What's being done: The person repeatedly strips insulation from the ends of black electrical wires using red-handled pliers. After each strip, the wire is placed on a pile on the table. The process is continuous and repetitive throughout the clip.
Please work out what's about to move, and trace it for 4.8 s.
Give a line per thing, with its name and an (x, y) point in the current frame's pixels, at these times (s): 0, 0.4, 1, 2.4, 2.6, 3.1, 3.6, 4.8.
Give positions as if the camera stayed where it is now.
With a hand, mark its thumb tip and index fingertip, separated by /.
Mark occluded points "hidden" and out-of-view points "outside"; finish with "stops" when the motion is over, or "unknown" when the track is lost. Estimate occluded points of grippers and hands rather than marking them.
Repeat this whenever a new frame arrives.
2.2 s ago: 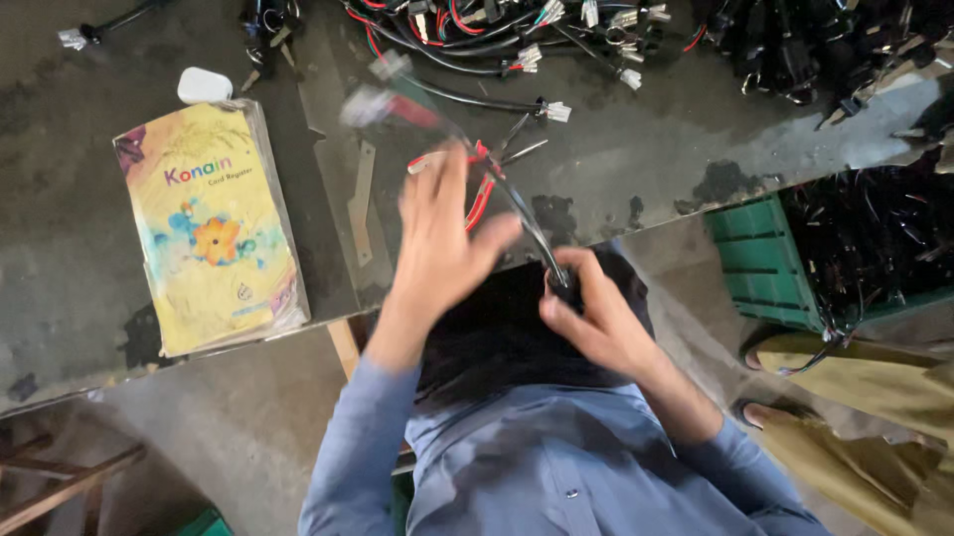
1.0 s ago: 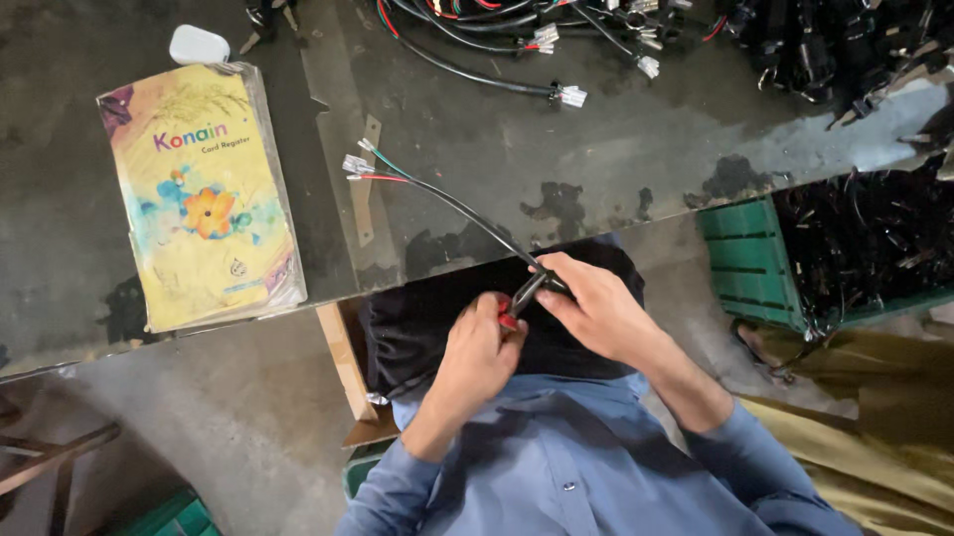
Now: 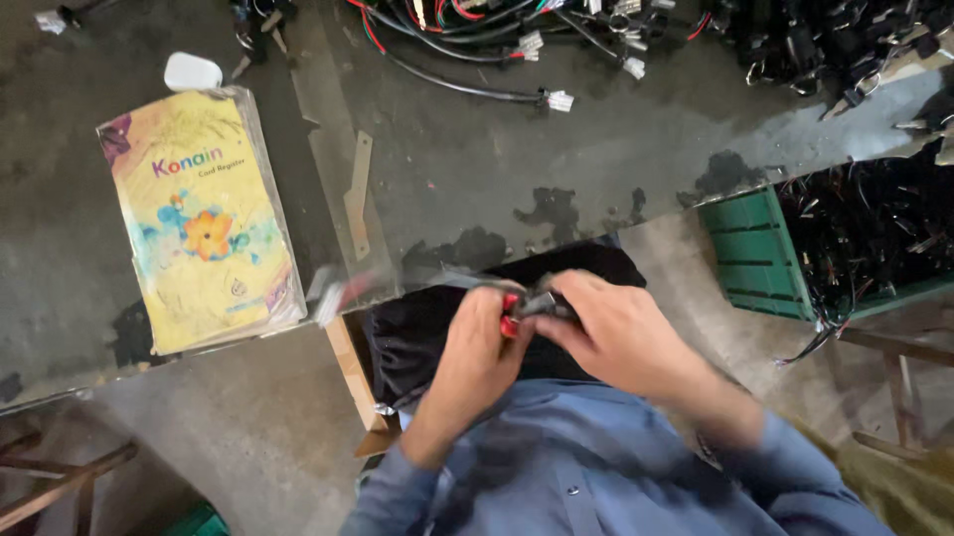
red-handled pliers: (514, 310) (481, 297) (446, 214) stops
black wire with switch and white connectors: (462, 280) (795, 58) hidden hidden hidden hidden hidden hidden
black wire with switch and white connectors: (462, 89) (462, 89) (512, 264) (385, 281) (423, 241) (431, 243) (405, 238) (412, 283)
left hand: (530, 323)/(516, 302) (492, 307)/(466, 299) (460, 251)/(458, 222) (400, 294)/(440, 303) (427, 271)/(455, 255) (494, 293)/(475, 264) (498, 312)/(480, 284) (510, 310)/(511, 289)
right hand: (547, 322)/(551, 298) (676, 140)/(683, 135) (573, 261)/(567, 239) (499, 322)/(501, 302) (507, 314)/(506, 284) (511, 313)/(505, 273) (507, 329)/(502, 288) (511, 314)/(517, 293)

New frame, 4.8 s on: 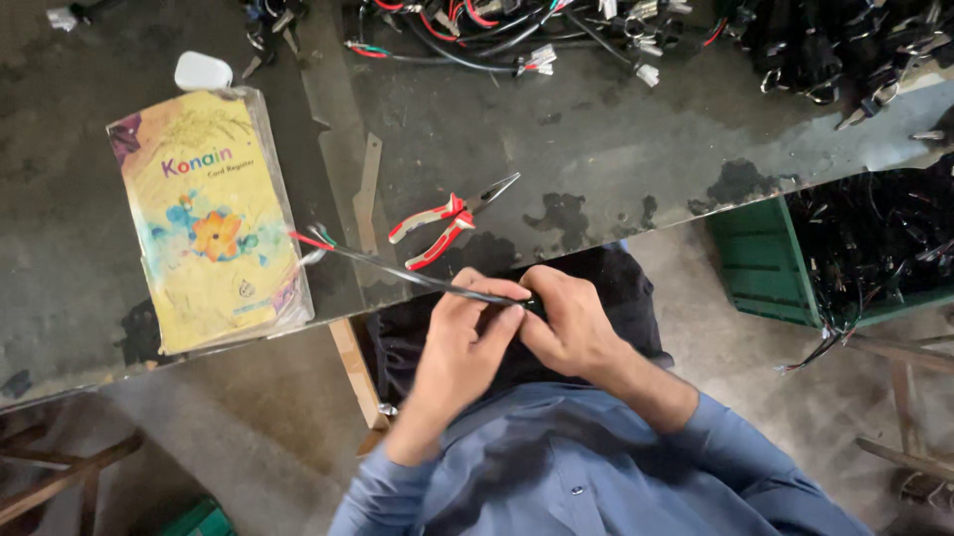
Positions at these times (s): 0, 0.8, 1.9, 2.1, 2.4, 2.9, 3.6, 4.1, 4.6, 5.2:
red-handled pliers: (458, 213) (464, 209) (509, 315) (513, 318) (519, 315) (516, 320) (456, 198) (463, 198) (489, 197) (475, 204)
black wire with switch and white connectors: (420, 278) (500, 193) (480, 220) (477, 221) (487, 220) (475, 224) hidden hidden hidden hidden
bunch of black wires with connectors: (507, 28) (507, 28) (507, 28) (507, 28) (507, 28) (507, 28) (473, 42) (461, 47) (454, 76) (454, 76)
left hand: (521, 309)/(523, 288) (486, 246)/(449, 199) (519, 327)/(503, 316) (526, 333)/(507, 323) (539, 325)/(525, 311) (529, 324)/(515, 309) (484, 213)/(443, 180) (489, 216)/(453, 182) (514, 222)/(473, 186) (505, 217)/(464, 181)
right hand: (521, 312)/(527, 291) (551, 302)/(550, 278) (539, 302)/(536, 271) (548, 299)/(548, 266) (539, 307)/(548, 280) (537, 311)/(550, 290) unknown

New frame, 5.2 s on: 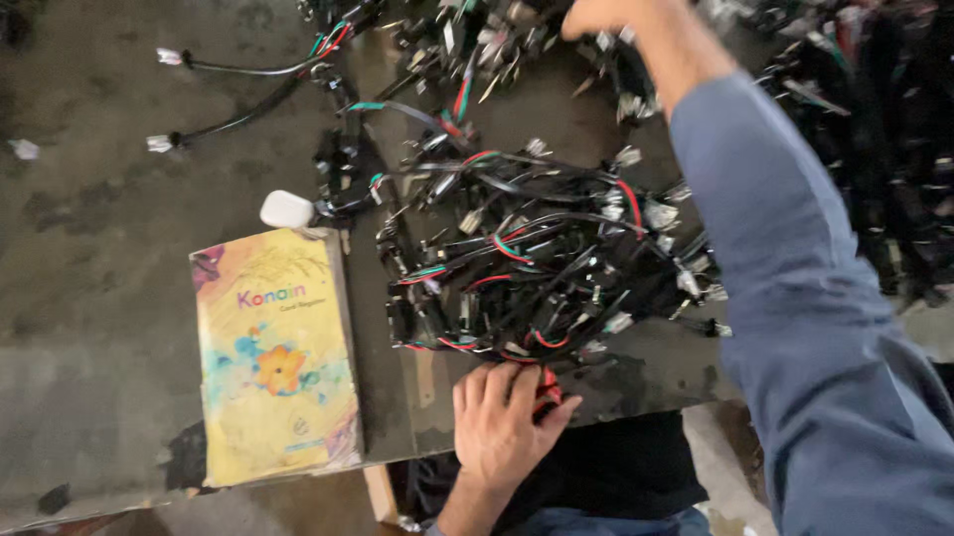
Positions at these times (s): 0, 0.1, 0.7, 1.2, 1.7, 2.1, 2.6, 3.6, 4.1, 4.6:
red-handled pliers: (547, 386) (551, 385) (555, 425) (554, 370) (550, 391) stops
black wire with switch and white connectors: hidden hidden hidden hidden (556, 267) (635, 489) (540, 457) outside (480, 448) (520, 420)
bunch of black wires with connectors: (529, 256) (529, 256) (529, 256) (540, 255) (556, 352) stops
bunch of black wires with connectors: (499, 37) (495, 66) (567, 172) (567, 172) (567, 172) hidden hidden hidden hidden hidden
left hand: (576, 400)/(538, 364) (576, 402)/(539, 366) (555, 429)/(540, 394) (559, 375)/(533, 338) (521, 355)/(533, 350) (604, 530)/(607, 526) (533, 515)/(560, 528) (589, 527)/outside (485, 502)/(525, 501) (559, 516)/(556, 484)
right hand: (573, 51)/(592, 23) (579, 88)/(587, 48) (584, 335)/(599, 240) (603, 328)/(609, 254) (601, 524)/(603, 486) (621, 516)/(602, 504) outside/(564, 525) outside (563, 530)/(568, 493) (576, 523)/(570, 477)

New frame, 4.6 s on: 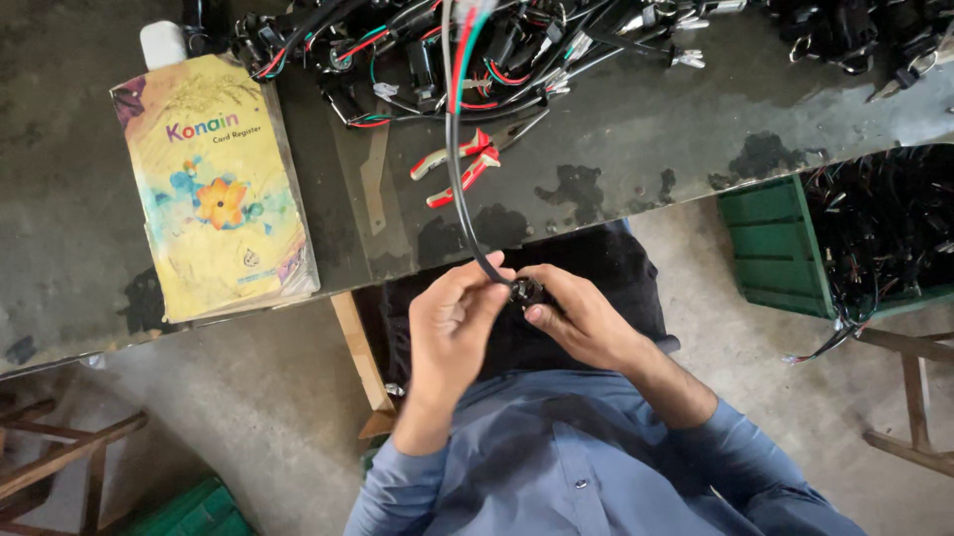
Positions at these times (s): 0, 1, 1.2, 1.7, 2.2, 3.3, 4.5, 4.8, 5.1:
red-handled pliers: (480, 150) (480, 150) (480, 150) (480, 150) (484, 179) (523, 310) (498, 293) (494, 168) (494, 168)
black wire with switch and white connectors: (464, 216) (459, 225) (447, 237) (456, 252) (514, 180) (477, 212) hidden hidden hidden
left hand: (503, 292)/(499, 264) (512, 306)/(487, 270) (532, 317)/(514, 271) (528, 318)/(535, 301) (493, 202)/(474, 174) (531, 314)/(516, 309) (498, 291)/(485, 285) (457, 135)/(466, 102) (405, 39)/(404, 29)
right hand: (524, 312)/(520, 278) (521, 322)/(511, 284) (530, 318)/(526, 287) (538, 319)/(538, 316) (554, 263)/(556, 238) (555, 284)/(552, 258) (674, 193)/(690, 183) (605, 248)/(637, 214) (573, 280)/(593, 247)

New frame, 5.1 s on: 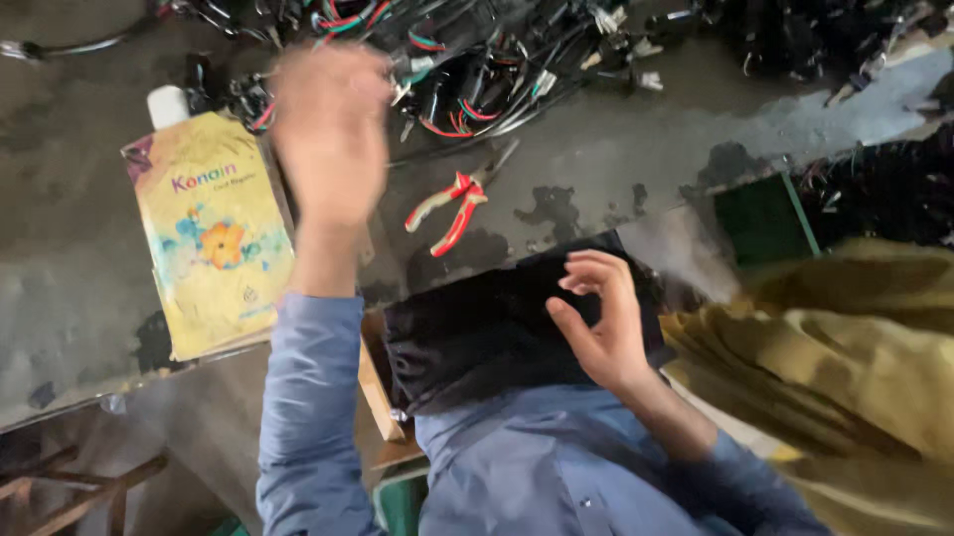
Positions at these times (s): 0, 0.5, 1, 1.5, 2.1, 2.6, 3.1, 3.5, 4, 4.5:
black wire with switch and white connectors: (350, 82) (278, 109) (548, 282) (565, 314) (399, 290) (393, 276) (448, 254) (431, 251) (432, 278) (426, 282)
left hand: (376, 85)/(375, 76) (281, 124)/(288, 106) (516, 326)/(515, 306) (538, 338)/(542, 338) (419, 304)/(437, 305) (410, 297)/(433, 300) (475, 313)/(459, 282) (485, 316)/(462, 290) (508, 340)/(503, 315) (509, 328)/(509, 311)
right hand: (552, 298)/(568, 265) (510, 257)/(512, 220) (550, 269)/(540, 273) (623, 220)/(593, 251) (497, 368)/(492, 350) (506, 337)/(500, 307) (510, 330)/(509, 296) (506, 331)/(504, 296) (513, 339)/(517, 310) (509, 340)/(514, 318)

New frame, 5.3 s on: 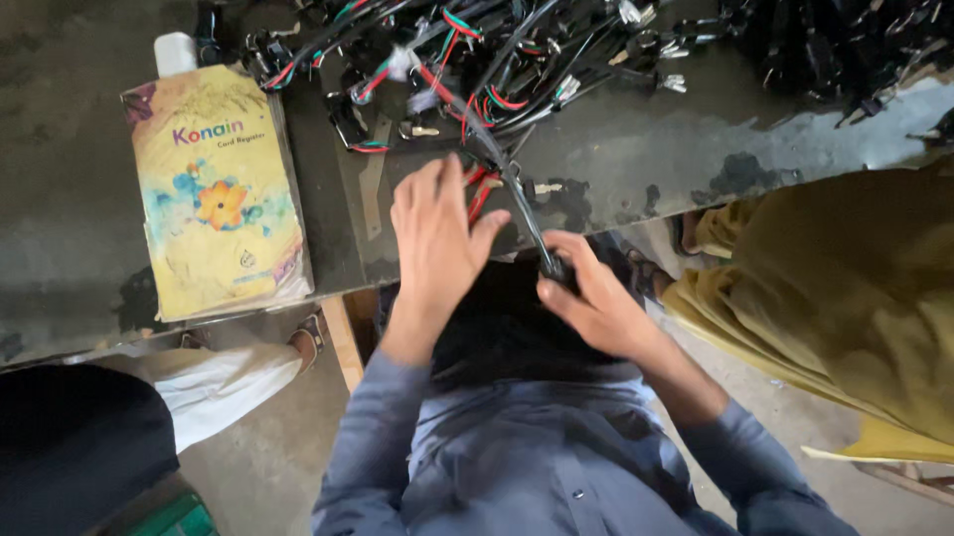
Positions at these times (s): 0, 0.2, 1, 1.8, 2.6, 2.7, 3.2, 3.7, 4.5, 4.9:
red-handled pliers: (481, 182) (473, 251) (501, 311) (511, 319) (463, 285) (464, 239) (451, 202) stops
black wire with switch and white connectors: (510, 182) (515, 182) (463, 226) (472, 251) (806, 36) hidden hidden hidden hidden hidden
black wire with switch and white connectors: hidden hidden hidden hidden hidden hidden (580, 103) (549, 293) (462, 274) (446, 257)
left hand: (502, 224)/(467, 178) (482, 272)/(469, 251) (504, 325)/(489, 313) (530, 319)/(516, 298) (480, 300)/(456, 280) (476, 266)/(448, 237) (474, 221)/(434, 175) (523, 314)/(540, 311) (449, 313)/(481, 320) (463, 293)/(473, 283)
right hand: (547, 290)/(544, 257) (548, 286)/(544, 264) (527, 298)/(521, 270) (533, 323)/(536, 292) (704, 136)/(745, 107) (602, 141)/(649, 101) (560, 148)/(554, 106) (532, 341)/(517, 300) (512, 355)/(501, 341) (518, 343)/(519, 317)

